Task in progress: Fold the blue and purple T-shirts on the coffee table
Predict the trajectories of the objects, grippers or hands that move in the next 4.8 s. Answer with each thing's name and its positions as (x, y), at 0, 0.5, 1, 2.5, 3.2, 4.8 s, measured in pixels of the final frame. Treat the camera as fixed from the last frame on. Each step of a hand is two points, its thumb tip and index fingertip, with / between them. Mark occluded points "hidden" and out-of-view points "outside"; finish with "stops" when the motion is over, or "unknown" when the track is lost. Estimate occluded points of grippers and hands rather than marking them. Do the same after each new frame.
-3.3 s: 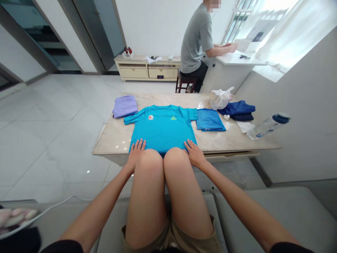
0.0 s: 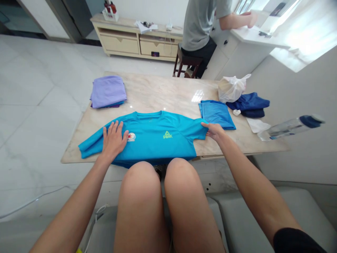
turquoise printed T-shirt: (152, 139) (149, 139) (150, 139) (163, 137) stops
left hand: (127, 131)/(121, 122) (120, 132)/(116, 124) (120, 132)/(116, 124) (120, 129)/(118, 120) (119, 128)/(118, 120) (112, 124)/(101, 122)
right hand: (199, 123)/(204, 123) (187, 117)/(188, 112) (179, 124)/(174, 121) (181, 128)/(180, 119) (181, 127)/(180, 119) (198, 124)/(196, 116)

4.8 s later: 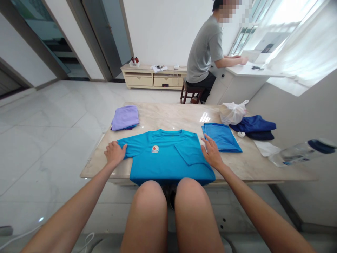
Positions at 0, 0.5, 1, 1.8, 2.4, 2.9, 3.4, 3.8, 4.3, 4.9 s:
turquoise printed T-shirt: (168, 156) (170, 155) (174, 156) (173, 155) (171, 157) (171, 155) (172, 134) (174, 135) (173, 136) (172, 143)
left hand: (125, 144)/(117, 142) (131, 138)/(129, 136) (160, 151)/(161, 144) (159, 147)/(158, 138) (154, 138)/(149, 131) (157, 137)/(155, 134) unknown
right hand: (201, 146)/(199, 137) (212, 152)/(208, 147) (212, 152)/(209, 147) (211, 152)/(208, 146) (190, 140)/(190, 132) (188, 138)/(191, 136) (189, 100)/(195, 99) (199, 131)/(196, 130) (204, 146)/(199, 146) (197, 157)/(193, 155)

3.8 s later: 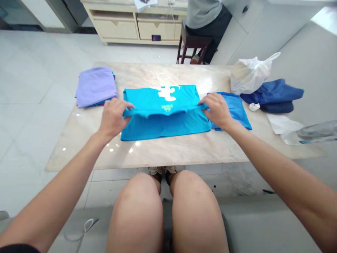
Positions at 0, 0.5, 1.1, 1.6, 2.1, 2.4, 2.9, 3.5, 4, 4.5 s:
turquoise printed T-shirt: (165, 112) (164, 113) (164, 122) stops
left hand: (130, 111)/(132, 109) (125, 130)/(132, 128) (138, 146)/(143, 143) (148, 225)/(151, 191) (148, 229)/(151, 204) (143, 234)/(144, 205) (142, 234)/(143, 205) stops
right hand: (201, 105)/(196, 104) (204, 125)/(198, 124) (195, 141)/(191, 136) (190, 236)/(222, 211) (195, 236)/(220, 206) (198, 232)/(222, 200) (200, 233)/(224, 201) stops

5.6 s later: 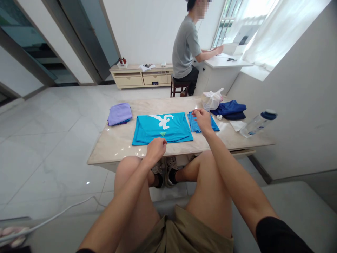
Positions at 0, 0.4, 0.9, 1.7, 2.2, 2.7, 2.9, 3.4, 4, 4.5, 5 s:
turquoise printed T-shirt: (162, 128) (161, 129) (165, 138) (157, 144) (158, 144) (154, 142) (155, 142) (155, 145) (154, 148) (149, 130) (150, 140)
left hand: (164, 143)/(167, 144) (192, 138)/(185, 133) (188, 153)/(187, 153) (149, 147)/(150, 149) (147, 147)/(147, 149) (149, 145)/(150, 140) (153, 143)/(152, 136) (144, 145)/(140, 140) (147, 148)/(143, 151) (133, 132)/(131, 130) (124, 126)/(118, 128)
right hand: (195, 112)/(192, 113) (203, 131)/(200, 131) (195, 134)/(195, 137) (158, 120)/(160, 125) (160, 127)/(160, 126) (164, 129)/(162, 128) (169, 131)/(169, 126) (174, 147)/(172, 145) (165, 148)/(167, 150) (168, 123)/(172, 122) (179, 120)/(183, 122)

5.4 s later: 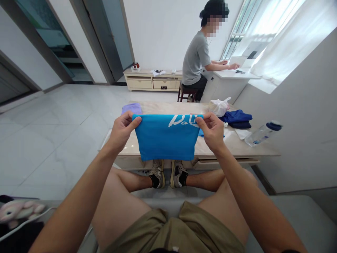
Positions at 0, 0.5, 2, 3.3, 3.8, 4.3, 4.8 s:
turquoise printed T-shirt: (167, 136) (166, 142) (167, 143) (191, 132) (219, 110) (208, 125) (208, 125)
left hand: (143, 117)/(133, 124) (148, 127)/(153, 136) (170, 150)/(172, 141) (154, 168)/(155, 155) (165, 167)/(167, 152) (165, 165)/(168, 148) (163, 165)/(165, 151)
right hand: (196, 118)/(199, 123) (181, 128)/(179, 135) (172, 140)/(171, 134) (191, 122)/(196, 121) (224, 98)/(225, 101) (225, 124)/(223, 123) (192, 144)/(188, 140)

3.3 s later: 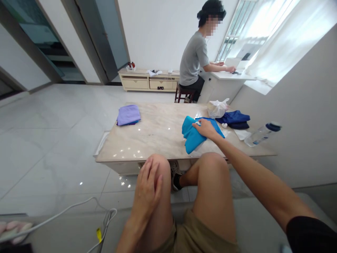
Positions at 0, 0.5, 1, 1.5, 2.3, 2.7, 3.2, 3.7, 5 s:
turquoise printed T-shirt: (193, 135) (220, 112) (208, 127) stops
left hand: (158, 175)/(159, 161) (170, 174)/(172, 158) (170, 171)/(172, 154) (167, 172)/(169, 156) (156, 178)/(153, 163) (157, 180)/(153, 164) (157, 180)/(153, 164) (156, 181)/(152, 164) (138, 163)/(139, 157)
right hand: (193, 124)/(197, 123) (225, 99)/(227, 102) (226, 125)/(223, 124) (197, 148)/(192, 144) (188, 173)/(192, 156) (192, 174)/(196, 156) (192, 173)/(196, 157) (193, 173)/(197, 157) (196, 181)/(204, 159)

